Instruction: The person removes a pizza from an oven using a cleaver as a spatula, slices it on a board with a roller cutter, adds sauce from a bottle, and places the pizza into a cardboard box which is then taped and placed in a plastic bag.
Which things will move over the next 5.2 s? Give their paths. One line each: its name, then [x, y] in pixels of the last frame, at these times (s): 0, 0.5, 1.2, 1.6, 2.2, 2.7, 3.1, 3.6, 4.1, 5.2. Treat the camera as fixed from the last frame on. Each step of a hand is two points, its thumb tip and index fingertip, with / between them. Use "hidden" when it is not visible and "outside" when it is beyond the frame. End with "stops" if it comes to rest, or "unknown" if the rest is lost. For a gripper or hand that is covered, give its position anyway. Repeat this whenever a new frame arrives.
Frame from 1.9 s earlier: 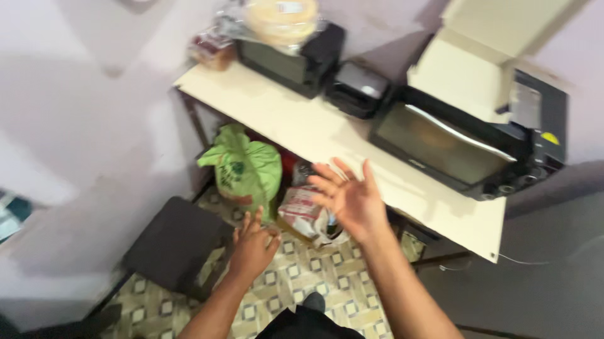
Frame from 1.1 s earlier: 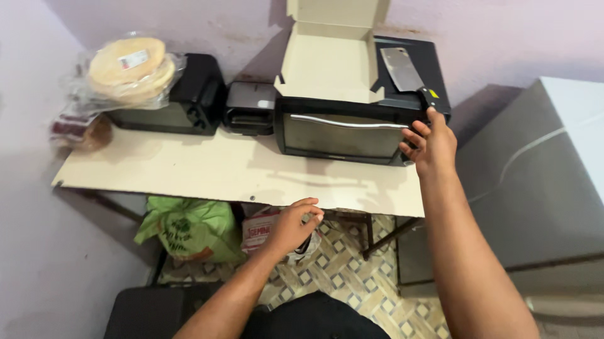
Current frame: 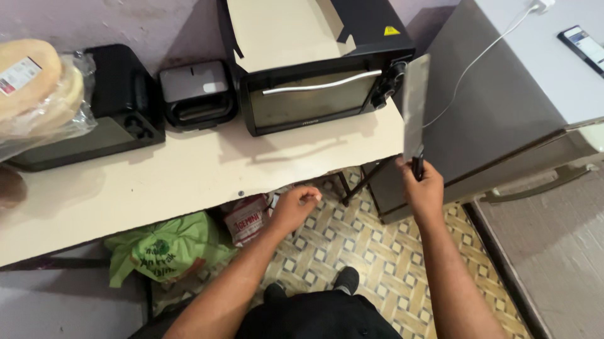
steel cleaver with black handle: [415, 121] [372, 188] [373, 142] [349, 152] [339, 153] [449, 159] [506, 183] [507, 217] [500, 230] [580, 214]
cream refrigerator door: [543, 174] [543, 174] [543, 174] [543, 174] [543, 174] [543, 174] [543, 174] outside outside outside
left hand: [319, 198]/[318, 194] [304, 215]/[283, 181] [292, 210]/[274, 185] [291, 208]/[274, 188] [294, 203]/[259, 180] [442, 202]/[421, 179] [498, 205]/[493, 208] [496, 248]/[491, 254] [494, 256]/[488, 264] [558, 232]/[549, 241]
right hand: [403, 163]/[405, 170] [400, 196]/[400, 185] [392, 145]/[393, 140] [365, 149]/[366, 143] [355, 152]/[361, 149] [445, 201]/[453, 191] [568, 185]/outside [555, 203]/[562, 196] [592, 276]/[594, 275] outside

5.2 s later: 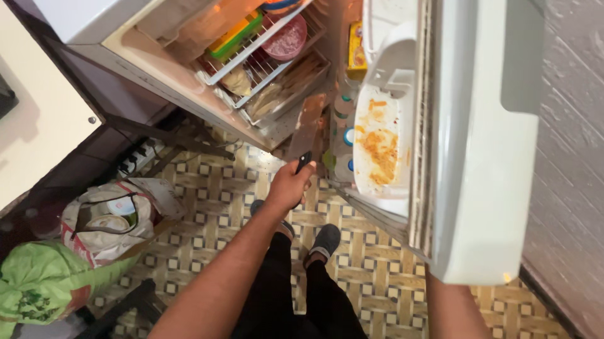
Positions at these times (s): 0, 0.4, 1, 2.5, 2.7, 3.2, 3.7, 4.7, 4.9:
steel cleaver with black handle: [306, 137] [319, 141] [313, 160] [197, 229] [160, 248] [10, 275] outside outside outside
cream refrigerator door: [434, 146] [415, 146] [428, 144] [332, 79] [276, 44] hidden hidden [338, 56] [338, 56]
left hand: [313, 163]/[311, 177] [323, 172]/[319, 184] [317, 190]/[313, 200] [210, 252]/[212, 266] [179, 261]/[187, 277] [41, 286]/[61, 271] outside outside outside
right hand: [422, 196]/[435, 189] [422, 196]/[436, 188] [425, 191]/[442, 181] [279, 190]/[282, 165] [219, 214]/[213, 188] [79, 287]/[64, 259] outside outside outside

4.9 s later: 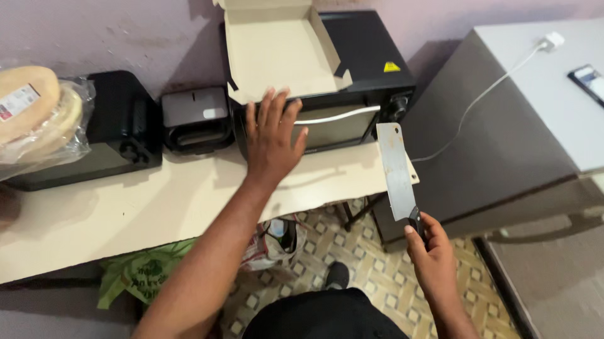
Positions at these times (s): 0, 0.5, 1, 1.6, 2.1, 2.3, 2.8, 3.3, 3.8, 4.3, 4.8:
steel cleaver with black handle: [400, 184] [392, 194] [405, 216] [454, 204] [460, 191] [458, 191] [450, 181] [409, 184] [345, 212] [338, 207] [348, 213]
black oven timer knob: [381, 136] [381, 136] [381, 136] [379, 138] [367, 138] [373, 139] [380, 136] stops
left hand: [304, 136]/[294, 106] [296, 125]/[301, 141] [347, 166]/[349, 171] [390, 135]/[373, 144] [365, 135]/[370, 145] [363, 135]/[374, 143] [354, 145]/[356, 151] [285, 121]/[290, 133] [291, 116]/[285, 133] [296, 114]/[289, 131] [298, 116]/[300, 138]
right hand: [409, 229]/[414, 216] [403, 236]/[406, 225] [422, 249]/[418, 247] [482, 234]/[473, 230] [489, 218]/[477, 215] [487, 219]/[477, 215] [479, 208]/[468, 206] [439, 206]/[429, 202] [375, 239]/[369, 234] [358, 242]/[355, 239] [364, 250]/[361, 246]

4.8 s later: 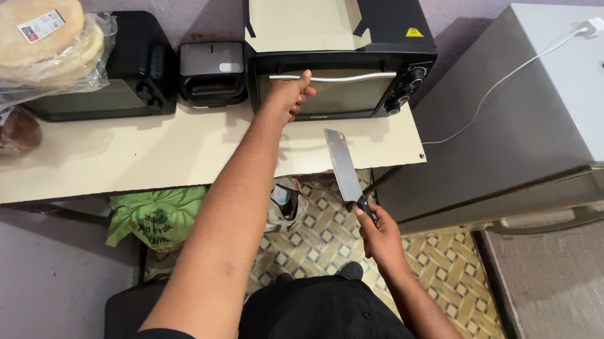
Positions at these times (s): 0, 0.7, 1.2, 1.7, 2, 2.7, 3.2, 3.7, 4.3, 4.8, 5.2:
steel cleaver with black handle: [347, 175] [363, 161] [369, 144] [368, 142] [373, 144] [372, 150] stops
right hand: [358, 211]/[356, 209] [371, 201]/[369, 198] [380, 184]/[377, 181] [380, 183]/[377, 180] [385, 185]/[382, 181] [383, 190]/[379, 185] [385, 193]/[382, 188] [386, 195]/[383, 192] [387, 196]/[385, 192] [383, 191]/[380, 186] [384, 191]/[384, 187]

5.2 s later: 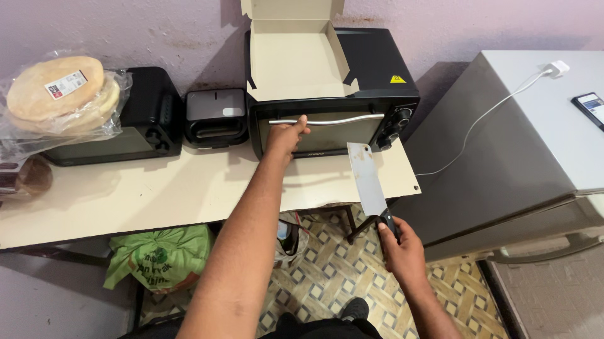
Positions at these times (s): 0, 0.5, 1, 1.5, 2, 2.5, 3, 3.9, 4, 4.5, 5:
steel cleaver with black handle: [371, 188] [375, 186] [374, 190] [372, 195] [366, 198] [370, 204] [376, 181] [389, 157] [389, 154] [380, 152] [384, 157]
right hand: [381, 226]/[381, 221] [384, 224]/[394, 214] [383, 229]/[392, 220] [383, 233]/[390, 224] [375, 234]/[382, 226] [379, 240]/[387, 231] [387, 221]/[393, 212] [409, 191]/[411, 182] [409, 188]/[410, 179] [402, 185]/[402, 177] [406, 192]/[407, 183]

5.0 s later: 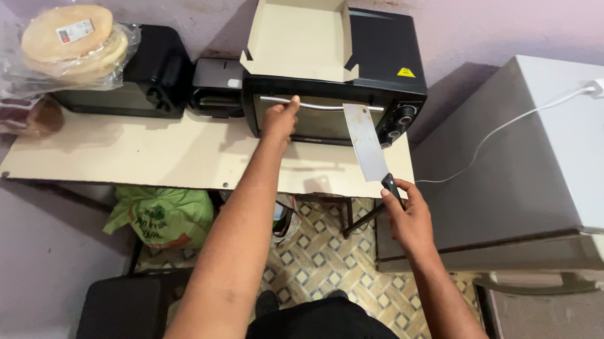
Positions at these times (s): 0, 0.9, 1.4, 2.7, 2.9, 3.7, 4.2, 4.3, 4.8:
steel cleaver with black handle: [370, 153] [379, 176] [358, 134] [321, 125] [319, 123] [366, 171] [285, 162] [257, 191] outside
glass oven door with silver handle: [318, 121] [305, 153] [312, 165] [302, 164] [300, 160] [253, 79] [256, 144] [256, 144] hidden
baked cheese pizza: hidden [309, 97] [309, 97] [309, 104] [309, 104] [331, 125] [221, 148] [186, 191] outside
left hand: [298, 96]/[299, 113] [296, 162]/[293, 176] [289, 204]/[287, 215] [289, 212]/[289, 219] [288, 211]/[290, 217] [288, 129]/[296, 133] [209, 213]/[214, 209] [186, 281]/[193, 277] outside
right hand: [384, 193]/[390, 184] [400, 217]/[410, 198] [372, 152]/[379, 143] [326, 134]/[339, 127] [326, 134]/[339, 129] [382, 186]/[398, 170] [308, 163]/[308, 142] [276, 187]/[270, 166] outside

